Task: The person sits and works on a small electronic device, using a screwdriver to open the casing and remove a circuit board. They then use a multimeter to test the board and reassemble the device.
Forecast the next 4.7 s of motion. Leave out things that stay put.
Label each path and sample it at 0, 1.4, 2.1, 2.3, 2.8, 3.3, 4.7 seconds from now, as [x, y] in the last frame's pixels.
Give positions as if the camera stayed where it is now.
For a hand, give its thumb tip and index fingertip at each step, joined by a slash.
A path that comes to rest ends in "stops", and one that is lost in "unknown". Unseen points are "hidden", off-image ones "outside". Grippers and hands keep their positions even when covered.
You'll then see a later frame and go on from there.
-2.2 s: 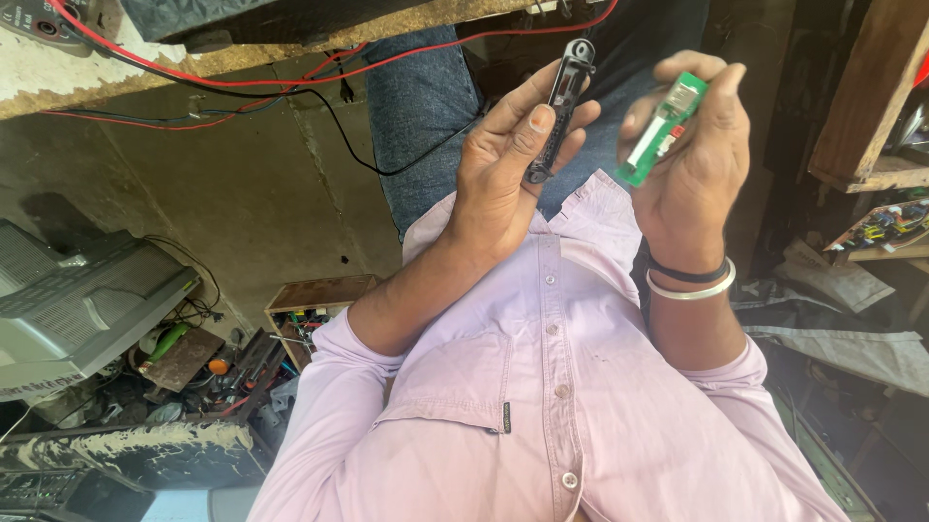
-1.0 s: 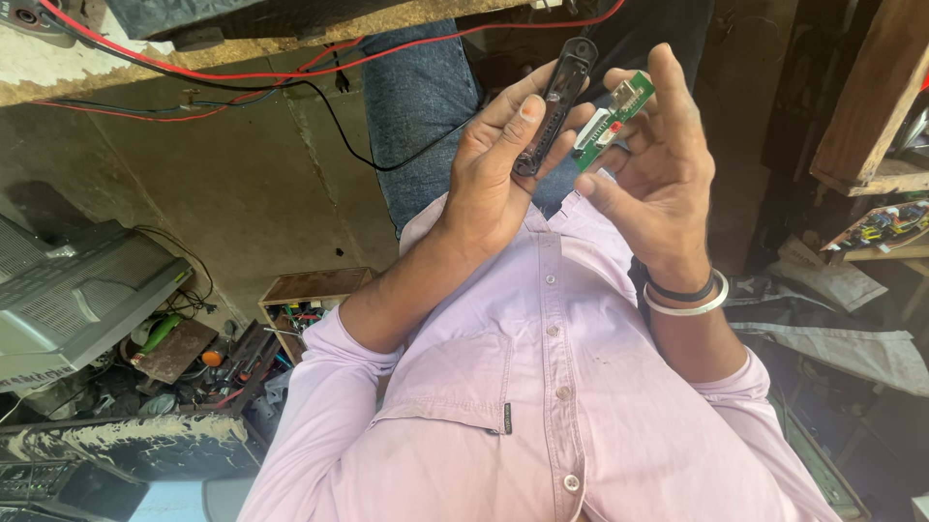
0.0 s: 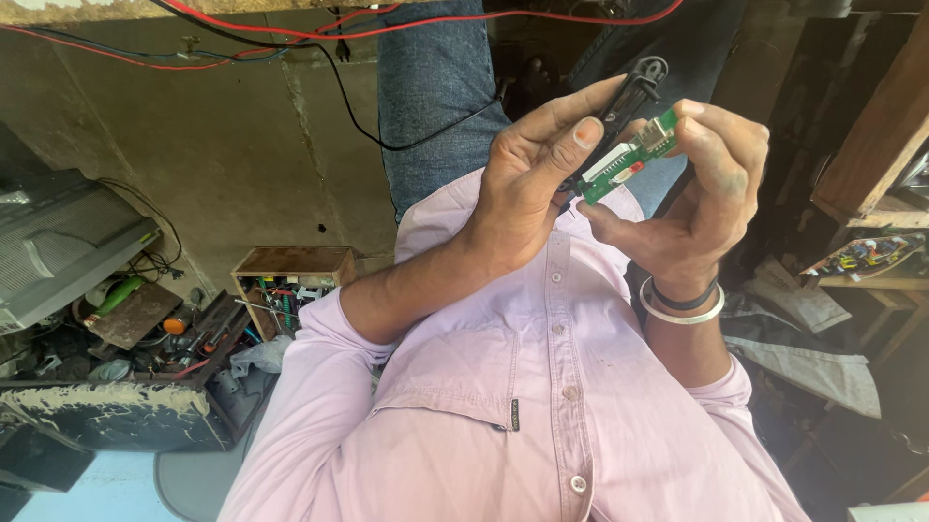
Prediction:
black plastic casing: [615, 119] [620, 124] [611, 121] [612, 119] [594, 109] [600, 126] [604, 151]
green circuit board: [629, 155] [624, 160] [608, 141] [614, 131] [590, 123] [603, 141] [604, 169]
left hand: [588, 132]/[615, 96] [592, 144]/[613, 106] [596, 140]/[621, 85] [617, 153]/[622, 79] [595, 148]/[602, 67] [600, 170]/[605, 85] [604, 174]/[615, 104]
right hand: [565, 191]/[682, 122] [568, 188]/[676, 131] [561, 199]/[658, 99] [566, 186]/[653, 90] unknown

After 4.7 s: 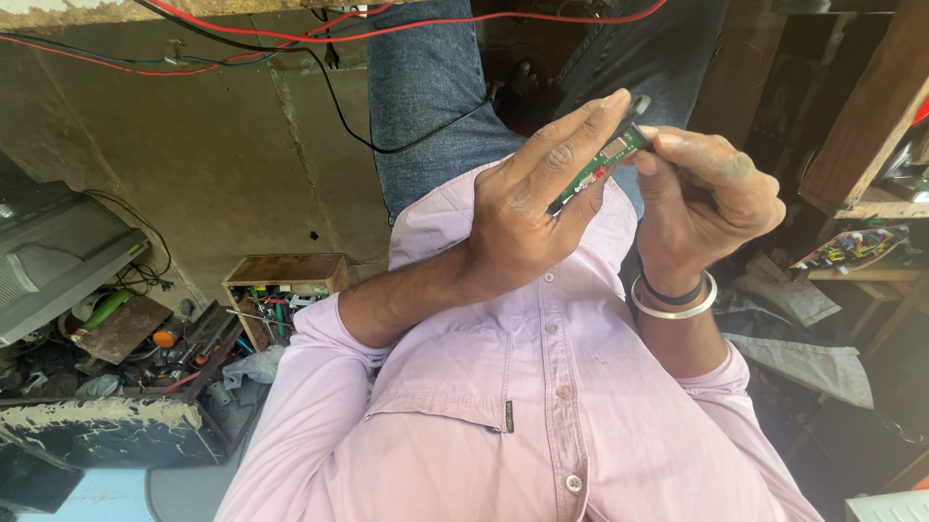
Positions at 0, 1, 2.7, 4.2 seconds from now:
black plastic casing: [599, 149] [634, 124] [517, 145] [563, 205]
green circuit board: [599, 167] hidden [524, 183] hidden
left hand: [600, 172]/[609, 101] [592, 155]/[619, 107] [535, 144]/[553, 113] [594, 231]/[601, 199]
right hand: [637, 151]/[664, 138] [642, 138]/[639, 138] outside [846, 253]/[859, 252]

